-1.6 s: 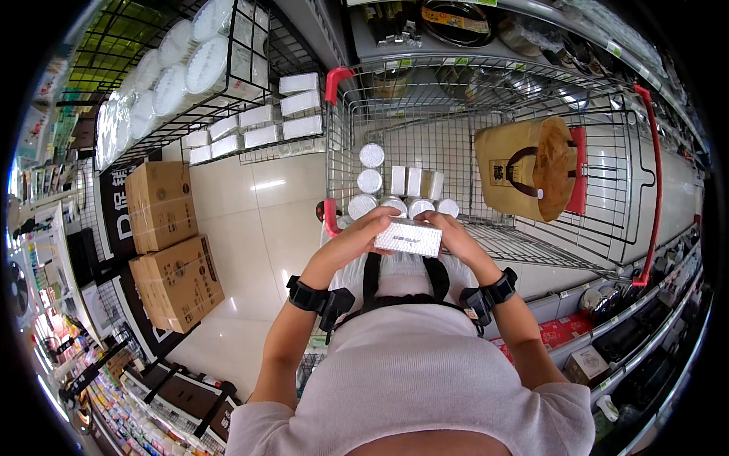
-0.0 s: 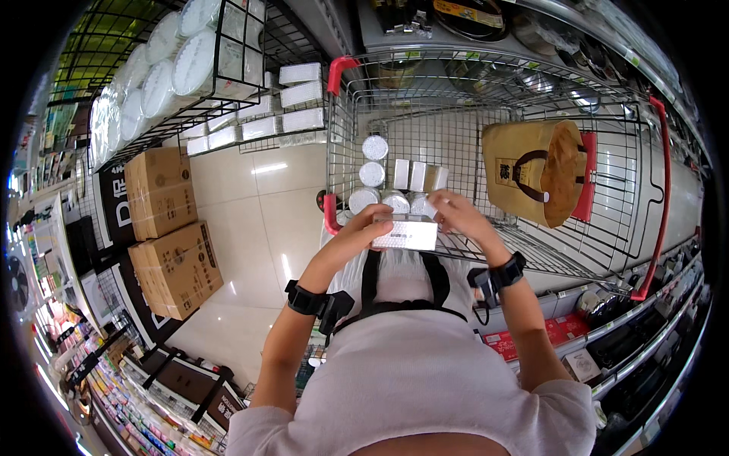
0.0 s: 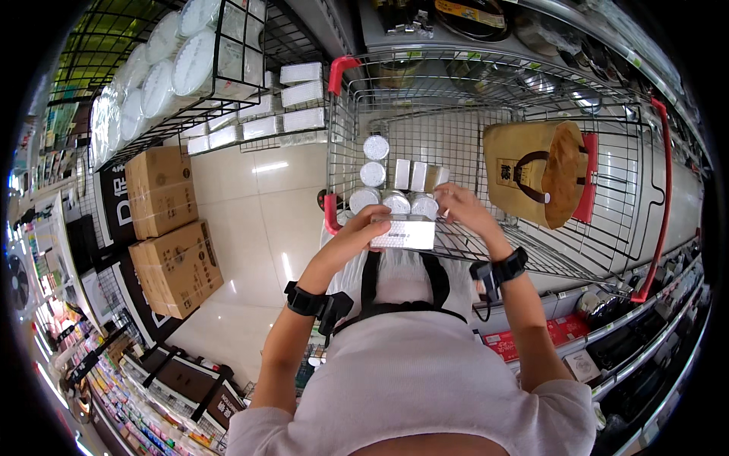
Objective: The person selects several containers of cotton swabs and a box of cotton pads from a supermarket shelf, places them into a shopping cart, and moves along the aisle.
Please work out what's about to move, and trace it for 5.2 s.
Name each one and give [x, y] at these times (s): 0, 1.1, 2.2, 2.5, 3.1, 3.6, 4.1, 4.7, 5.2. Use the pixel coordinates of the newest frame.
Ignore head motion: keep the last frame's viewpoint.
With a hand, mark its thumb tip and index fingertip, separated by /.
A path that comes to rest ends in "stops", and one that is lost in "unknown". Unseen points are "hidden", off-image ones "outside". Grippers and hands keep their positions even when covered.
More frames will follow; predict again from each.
rectangular clear box of cotton swabs: [402, 233] [383, 237] [382, 232] [384, 233] [393, 238] [421, 244] [485, 195] [454, 210] [458, 215]
rectangular clear box of cotton swabs: [437, 178] [452, 176] [441, 193] [445, 173] [433, 183] stops
left hand: [384, 221]/[390, 212] [364, 221]/[366, 218] [372, 208]/[371, 210] [373, 207]/[373, 209] [386, 219]/[378, 213] [406, 254]/[427, 225] [416, 233]/[417, 207] [402, 239]/[400, 221] [401, 236]/[400, 217]
right hand: [441, 195]/[434, 195] [452, 180]/[454, 175] [456, 175]/[452, 179] [456, 173]/[458, 174] [423, 197]/[424, 184] [435, 201]/[421, 200] [493, 196]/[492, 176] [454, 215]/[456, 195] [458, 214]/[464, 198]

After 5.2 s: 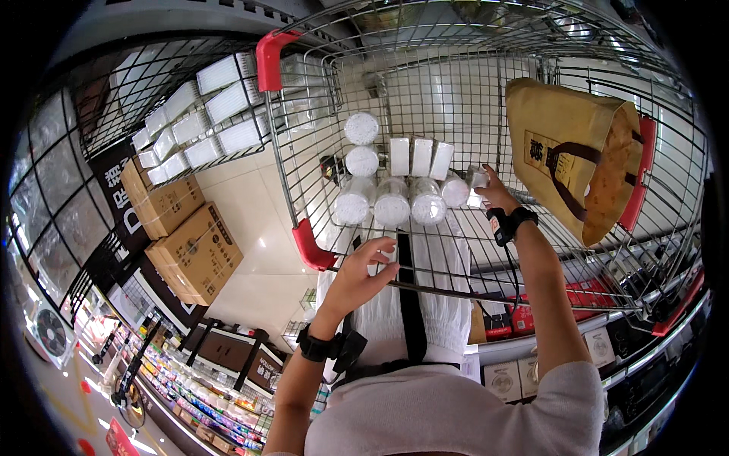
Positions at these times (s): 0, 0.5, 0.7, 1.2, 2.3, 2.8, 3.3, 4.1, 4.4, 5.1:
rectangular cotton swab box with pale green label: [240, 136] [240, 136] [240, 136] [240, 136] [230, 137] [136, 278] [121, 324] [157, 320] [188, 305] [377, 284]
left hand: [394, 266]/[392, 240] [326, 265]/[324, 240] [262, 263]/[259, 240] [181, 218]/[178, 201] [199, 200]/[194, 173] [143, 292]/[131, 253] [106, 332]/[114, 293] [127, 336]/[140, 296] [161, 312]/[161, 264] [318, 285]/[328, 237]
right hand: [476, 188]/[484, 165] [499, 144]/[500, 130] [405, 152]/[400, 134] [262, 146]/[243, 128] [236, 148]/[218, 135] [140, 316]/[114, 316] [121, 365]/[92, 340] [146, 341]/[140, 315] [191, 341]/[188, 313] [391, 315]/[428, 262]

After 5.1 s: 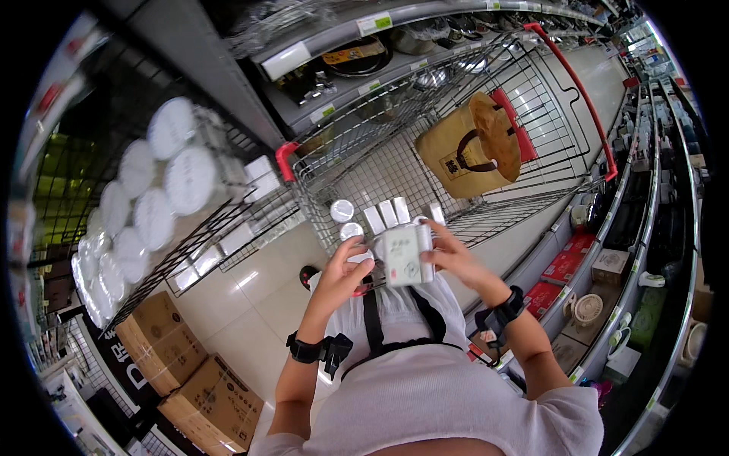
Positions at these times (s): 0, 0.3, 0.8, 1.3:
rectangular cotton swab box with pale green label: [404, 254] [462, 197] [452, 206] [441, 220]
left hand: [370, 262]/[361, 239] [411, 234]/[403, 224] [416, 233]/[408, 230] [416, 237]/[409, 234]
right hand: [423, 255]/[423, 223] [468, 198]/[469, 177] [454, 208]/[449, 189] [442, 225]/[440, 206]

